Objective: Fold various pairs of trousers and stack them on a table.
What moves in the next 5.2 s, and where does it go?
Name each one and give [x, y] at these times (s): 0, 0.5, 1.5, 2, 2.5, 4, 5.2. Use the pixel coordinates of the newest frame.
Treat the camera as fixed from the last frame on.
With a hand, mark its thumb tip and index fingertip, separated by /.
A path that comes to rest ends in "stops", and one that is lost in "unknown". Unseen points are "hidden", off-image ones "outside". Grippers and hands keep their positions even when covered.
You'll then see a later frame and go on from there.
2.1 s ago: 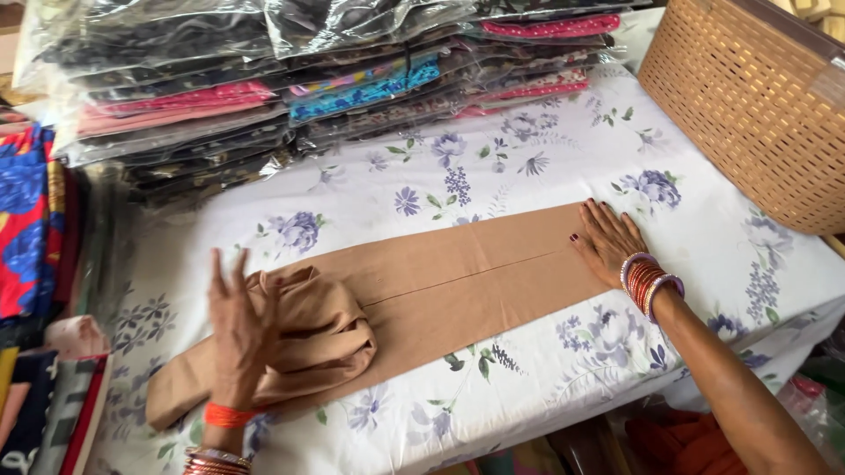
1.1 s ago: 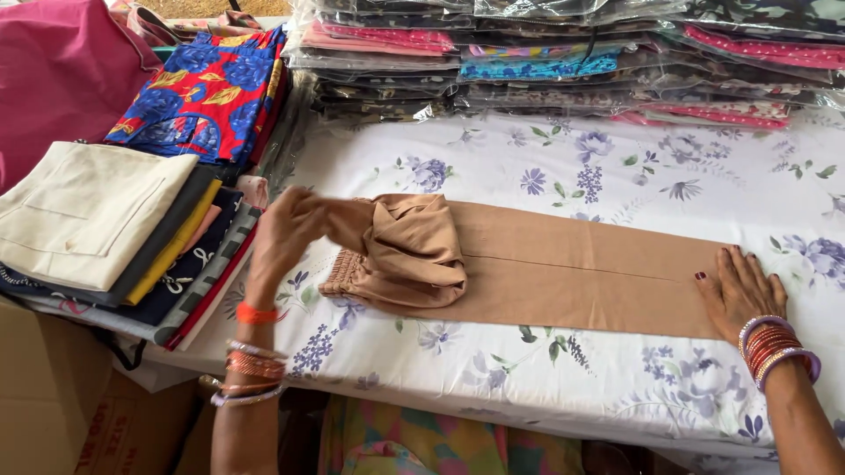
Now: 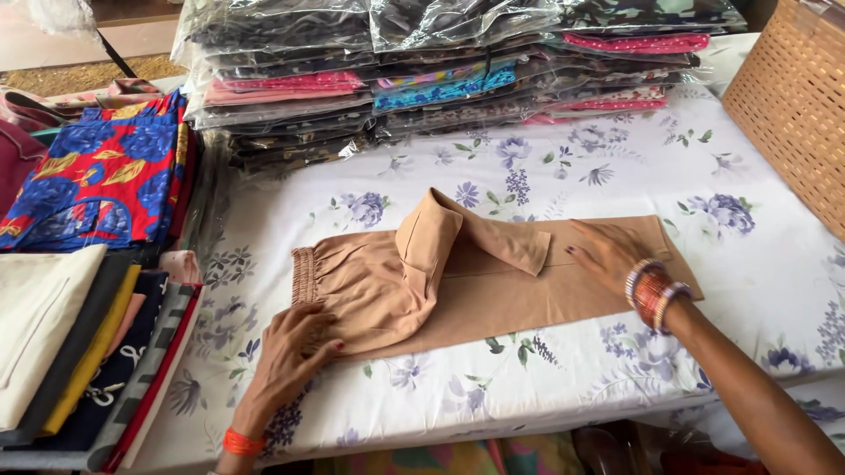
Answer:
tan cargo trousers: [475, 284] [476, 275] [487, 268] stops
left hand: [337, 342]/[330, 319] [343, 351]/[332, 311] [318, 328]/[317, 317] [324, 344]/[321, 320] [323, 350]/[318, 334] [405, 288]/[387, 248] [371, 253]/[367, 222]
right hand: [573, 252]/[575, 222] [561, 198]/[563, 192] [692, 196]/[698, 204] [658, 235]/[672, 222] [668, 258]/[673, 225] [479, 363]/[454, 322] [485, 243]/[488, 207]

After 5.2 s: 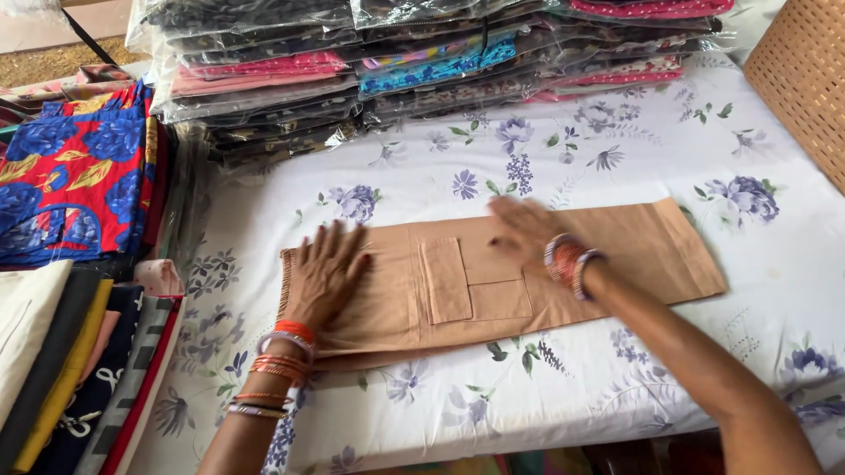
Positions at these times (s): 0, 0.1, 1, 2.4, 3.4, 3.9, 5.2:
tan cargo trousers: [491, 277] [493, 277] [492, 282] [498, 279] [494, 278] [492, 278] [467, 310]
left hand: [367, 259]/[362, 225] [354, 257]/[343, 224] [430, 335]/[418, 279] [334, 230]/[319, 199] [392, 321]/[386, 274] [365, 387]/[363, 339] [170, 286]/[153, 266]
right hand: [490, 243]/[492, 203] [536, 226]/[545, 186] [565, 294]/[569, 242] [662, 193]/[679, 160] [658, 227]/[673, 186] [669, 227]/[686, 191] [770, 247]/[769, 242]

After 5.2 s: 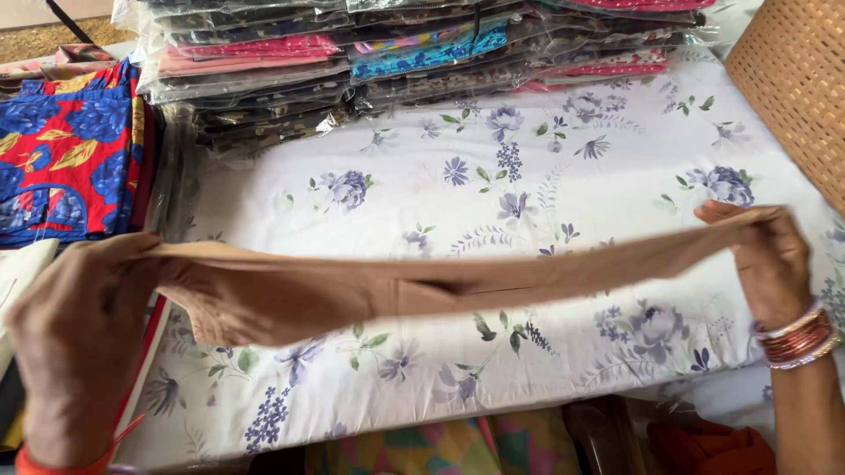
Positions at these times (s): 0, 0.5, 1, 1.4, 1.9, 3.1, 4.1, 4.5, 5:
tan cargo trousers: [456, 284] [469, 244] stops
left hand: [159, 255]/[142, 234] [289, 191]/[279, 190] [294, 209]/[300, 191] [344, 206]/[351, 189] [416, 250]/[401, 204] [363, 323]/[338, 268] [411, 226]/[413, 192] [346, 205]/[328, 180] [472, 252]/[455, 206]
right hand: [741, 226]/[739, 221] [659, 188]/[667, 187] [648, 194]/[658, 189] [595, 197]/[611, 158] [513, 235]/[511, 195] [597, 264]/[599, 243] [525, 214]/[525, 177] [611, 186]/[631, 157] [461, 268]/[455, 229]

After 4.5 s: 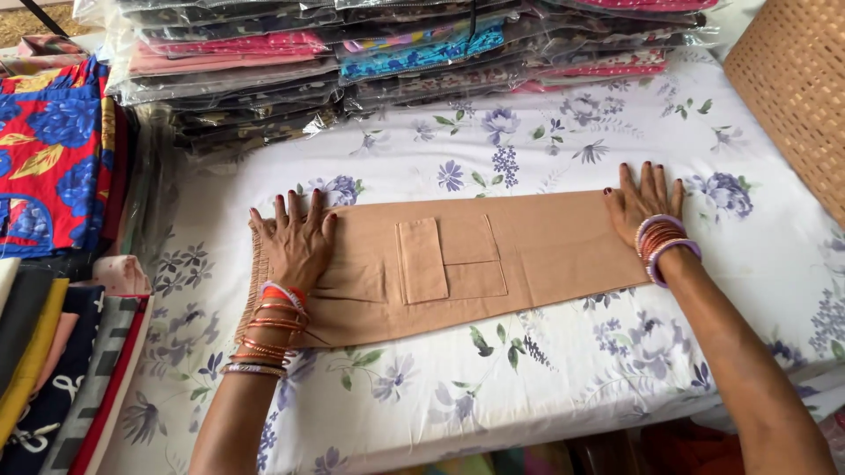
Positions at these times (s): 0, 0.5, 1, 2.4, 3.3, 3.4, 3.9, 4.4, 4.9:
left hand: [332, 216]/[314, 189] [464, 265]/[447, 216] [326, 199]/[307, 174] [341, 295]/[317, 254] [319, 207]/[295, 180] [313, 206]/[286, 181] [319, 208]/[304, 168] [470, 263]/[461, 218] [471, 269]/[466, 233]
right hand: [607, 195]/[628, 164] [453, 280]/[447, 239] [591, 173]/[615, 142] [614, 224]/[626, 188] [571, 174]/[585, 146] [613, 168]/[630, 141] [644, 217]/[678, 190] [627, 235]/[661, 219] [624, 227]/[652, 212]

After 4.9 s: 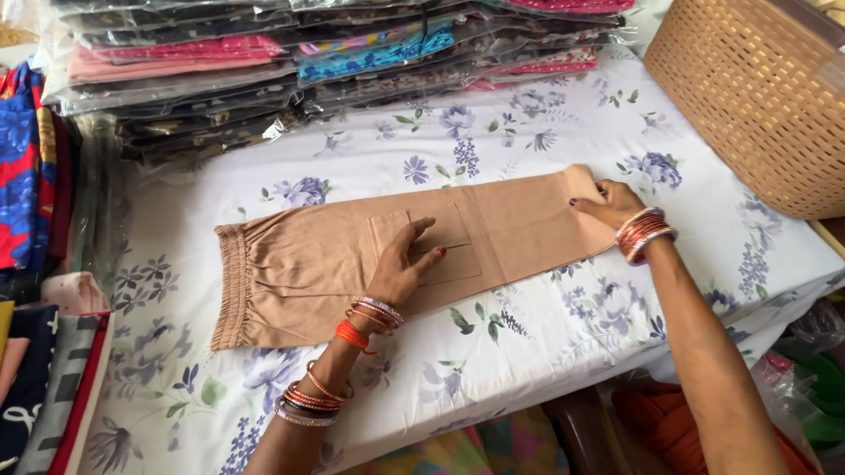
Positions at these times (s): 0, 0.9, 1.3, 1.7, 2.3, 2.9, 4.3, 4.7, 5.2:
tan cargo trousers: [429, 247] [398, 247] [364, 251] [354, 258] [355, 265] [353, 259] [355, 256] [359, 255] [380, 254]
left hand: [438, 253]/[431, 221] [463, 271]/[483, 264] [484, 333]/[508, 311] [485, 336]/[510, 311] [440, 266]/[413, 224] [347, 224]/[333, 199] [402, 244]/[364, 209] [290, 225]/[244, 198] [288, 282]/[252, 252]
right hand: [573, 205]/[595, 191] [530, 149]/[521, 129] [445, 177]/[438, 159] [432, 203]/[420, 184] [437, 223]/[438, 185] [460, 259]/[452, 214] [472, 220]/[490, 186] [465, 243]/[476, 208] [481, 227]/[474, 194]

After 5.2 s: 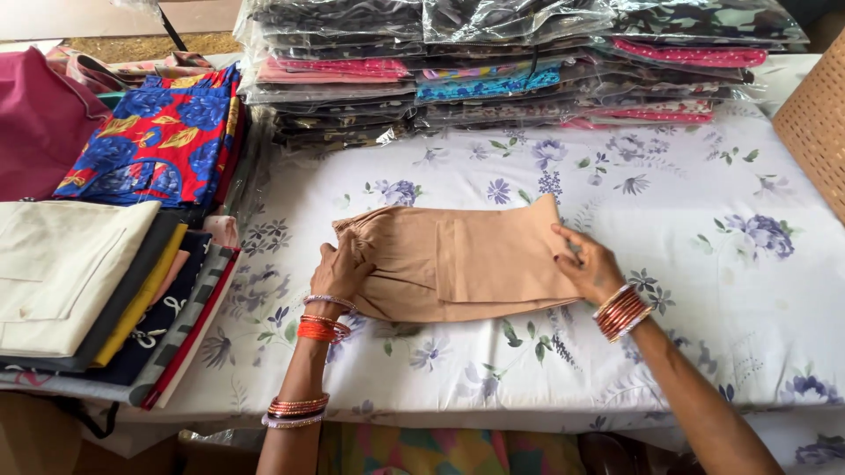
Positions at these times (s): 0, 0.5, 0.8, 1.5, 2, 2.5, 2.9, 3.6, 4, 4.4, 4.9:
tan cargo trousers: [456, 261] [493, 285] [490, 285] [489, 286] [485, 281] [484, 283] [484, 284] [467, 277] [432, 283] [414, 282] [417, 284]
left hand: [372, 267]/[349, 236] [399, 287]/[363, 241] [519, 279]/[500, 238] [514, 324]/[483, 248] [497, 329]/[472, 259] [498, 284]/[492, 246] [478, 263]/[482, 240] [454, 251]/[468, 244] [364, 260]/[392, 248] [297, 277]/[321, 258] [362, 273]/[360, 252]
right hand: [556, 257]/[556, 225] [604, 274]/[610, 235] [521, 286]/[520, 244] [545, 240]/[555, 204] [589, 297]/[596, 257] [587, 291]/[601, 249] [597, 276]/[601, 240] [551, 248]/[542, 208] [449, 254]/[439, 218] [383, 289]/[377, 252] [459, 250]/[460, 212]

